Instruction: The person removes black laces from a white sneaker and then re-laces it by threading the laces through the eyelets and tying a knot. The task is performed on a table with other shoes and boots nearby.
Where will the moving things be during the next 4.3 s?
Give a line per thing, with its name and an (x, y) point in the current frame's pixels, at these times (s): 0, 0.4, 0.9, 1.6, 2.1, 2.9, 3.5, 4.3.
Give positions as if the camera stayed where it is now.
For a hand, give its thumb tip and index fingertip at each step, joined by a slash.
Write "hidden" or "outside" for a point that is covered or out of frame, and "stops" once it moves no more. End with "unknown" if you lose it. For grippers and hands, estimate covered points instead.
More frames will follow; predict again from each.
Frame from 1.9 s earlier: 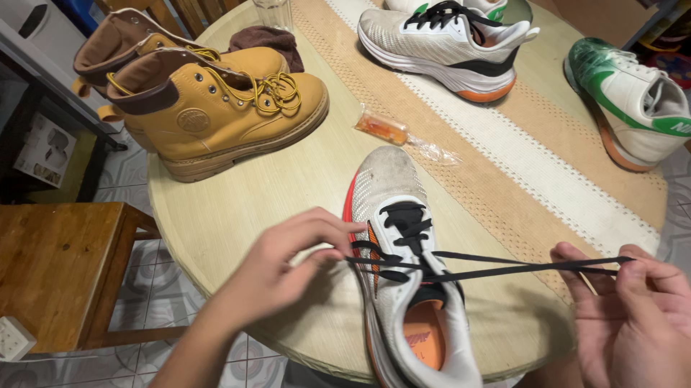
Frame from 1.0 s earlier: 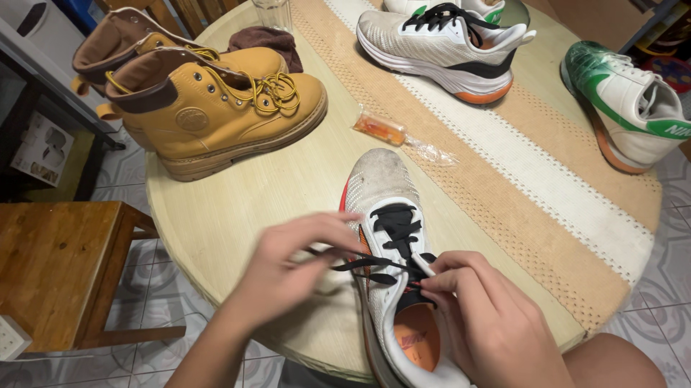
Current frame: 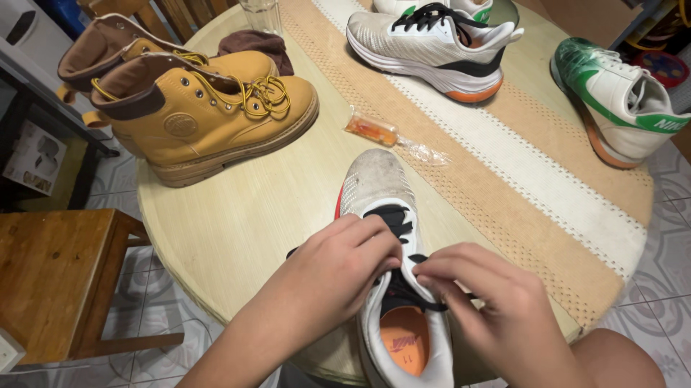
black shoelace: (399, 239) (391, 236) (388, 234) (391, 224) (390, 233) (387, 225) stops
left hand: (392, 269)/(389, 258) (308, 224)/(324, 237) (378, 293)/(365, 227) (343, 263)/(349, 239) (351, 260)/(349, 252) (357, 244)/(370, 231) (352, 230)/(353, 225) (355, 232)/(354, 226)
right hand: (430, 285)/(428, 270) (422, 286)/(419, 254) (403, 284)/(407, 271) (581, 248)/(659, 227) (433, 257)/(432, 253) (412, 237)/(403, 229) (417, 214)/(412, 212) (414, 225)/(417, 223)

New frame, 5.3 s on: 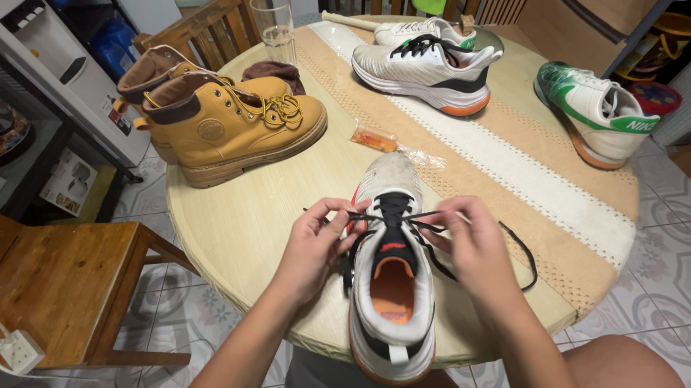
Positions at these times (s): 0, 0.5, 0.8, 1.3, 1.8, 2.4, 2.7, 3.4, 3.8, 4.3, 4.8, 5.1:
white sneaker with orange insole: (392, 261) (397, 264) (391, 259) (395, 259) (408, 248) (400, 241) (401, 242) (392, 247) (402, 238) (366, 226) (372, 216) (401, 215)
black shoelace: (392, 216) (400, 221) (393, 214) (403, 211) (420, 205) (388, 199) (392, 198) (396, 206) (403, 205) (358, 196) (363, 194) (404, 203)
left hand: (346, 209)/(355, 208) (379, 235)/(381, 227) (325, 203)/(331, 204) (384, 226)/(393, 197) (307, 188)/(310, 189) (286, 199)/(288, 186) (379, 217)/(380, 202) (367, 218)/(366, 213) (318, 207)/(319, 208) (239, 190)/(241, 191) (323, 204)/(331, 202) (326, 208)/(334, 203)
right hand: (447, 211)/(440, 213) (421, 229)/(421, 220) (462, 216)/(460, 215) (426, 223)/(428, 196) (468, 220)/(470, 221) (525, 199)/(529, 193) (411, 209)/(405, 196) (423, 214)/(423, 209) (474, 220)/(467, 219) (513, 226)/(508, 220) (447, 222)/(452, 200) (400, 257)/(428, 184)

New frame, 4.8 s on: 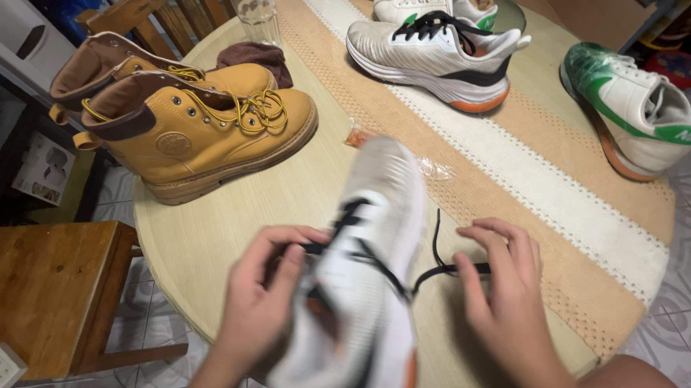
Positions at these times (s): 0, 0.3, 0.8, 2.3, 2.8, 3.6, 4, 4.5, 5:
white sneaker with orange insole: (362, 269) (398, 273) (402, 268) (394, 267) (400, 266) (400, 268) (400, 270) (402, 263) (403, 259)
black shoelace: (351, 232) (401, 247) (403, 240) (395, 241) (399, 235) stops
left hand: (301, 250)/(312, 245) (305, 257)/(314, 248) (383, 268)/(391, 249) (382, 279)/(372, 253) (394, 305)/(409, 267) (404, 283)/(408, 256) (405, 287)/(409, 256) (387, 298)/(381, 296) (392, 304)/(391, 299)
right hand: (454, 262)/(460, 235) (397, 332)/(432, 231) (404, 322)/(443, 268) (439, 291)/(428, 273) (435, 278)/(437, 266) (430, 272)/(424, 272) (434, 285)/(436, 271) (431, 289)/(433, 274) (430, 298)/(431, 276)

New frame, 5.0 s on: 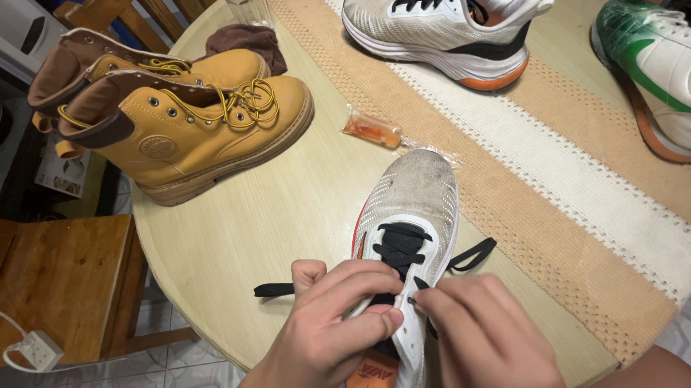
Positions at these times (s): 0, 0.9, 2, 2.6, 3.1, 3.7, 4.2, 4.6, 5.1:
white sneaker with orange insole: (404, 267) (392, 273) (391, 279) (397, 273) (397, 281) (390, 286) (390, 284) stops
black shoelace: (402, 248) (391, 242) (389, 257) (401, 246) (393, 260) (383, 262) (379, 259) (386, 255) (382, 249)
left hand: (389, 325)/(388, 320) (394, 308)/(399, 276) (354, 290)/(349, 276) (190, 239)/(185, 221) (359, 319)/(356, 302) (367, 281)/(365, 267) (334, 260)/(339, 256) (360, 272)/(357, 260) (355, 270)/(358, 218)
right hand: (432, 315)/(432, 292) (429, 306)/(424, 278) (442, 295)/(441, 266) (477, 282)/(470, 268) (464, 303)/(447, 305) (402, 268)/(410, 258) (436, 247)/(419, 244) (427, 258)/(427, 251) (423, 260)/(419, 221)

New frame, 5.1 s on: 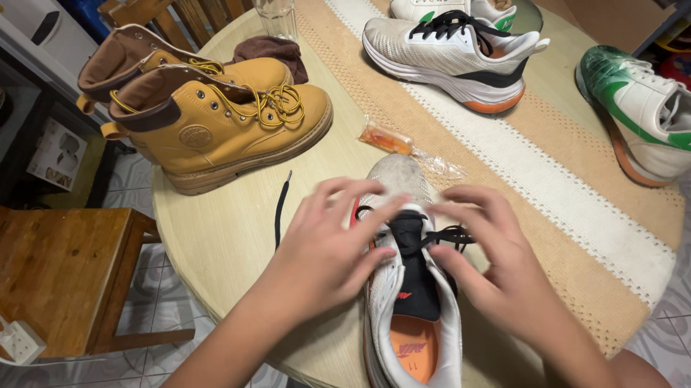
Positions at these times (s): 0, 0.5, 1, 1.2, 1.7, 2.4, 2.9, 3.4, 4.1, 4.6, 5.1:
black shoelace: (408, 237) (426, 233) (417, 227) (417, 228) (407, 233) (403, 226) (402, 230) (407, 236) (421, 239) (434, 241) (404, 242)
left hand: (384, 253)/(392, 206) (307, 217)/(320, 216) (399, 243)/(400, 216) (397, 240)/(390, 226) (320, 216)/(323, 220) (378, 235)/(378, 219) (366, 236)/(373, 231) (375, 253)/(379, 244) (415, 261)/(402, 249) (419, 247)/(429, 224) (455, 286)/(473, 271)
right hand: (442, 250)/(440, 216) (522, 229)/(508, 235) (440, 244)/(442, 217) (435, 243)/(443, 230) (601, 227)/(565, 224) (427, 235)/(428, 226) (631, 212)/(637, 213) (412, 283)/(435, 232) (424, 286)/(457, 223) (423, 293)/(412, 249) (414, 316)/(398, 280)

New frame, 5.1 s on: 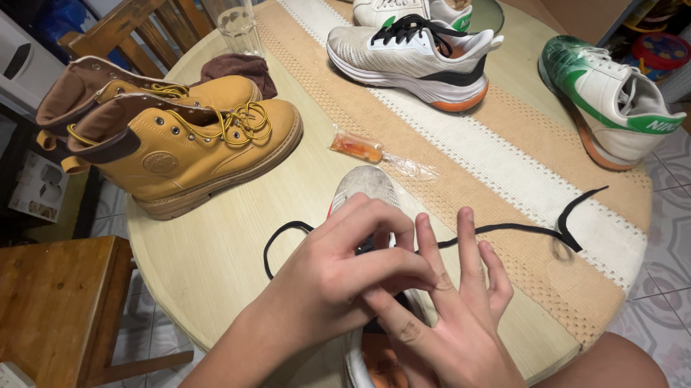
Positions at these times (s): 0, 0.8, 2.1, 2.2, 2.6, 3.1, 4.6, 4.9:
white sneaker with orange insole: (378, 278) (378, 278) (378, 278) (378, 278) (375, 276) (384, 282) (395, 276) (394, 274)
black shoelace: (443, 244) (443, 244) (443, 244) (443, 244) (443, 244) (387, 246) (401, 236) (401, 234)
left hand: (413, 289)/(424, 273) (336, 290)/(336, 279) (361, 334)/(367, 335) (381, 351)/(387, 350) (418, 352)/(424, 346) (385, 268)/(378, 255) (384, 242)/(379, 236) (374, 247)/(381, 228)
right hand: (382, 322)/(359, 289) (407, 330)/(395, 293) (422, 303)/(430, 252) (421, 302)/(427, 256) (409, 303)/(417, 257) (399, 296)/(415, 243) (415, 237)/(406, 226) (412, 242)/(405, 228)

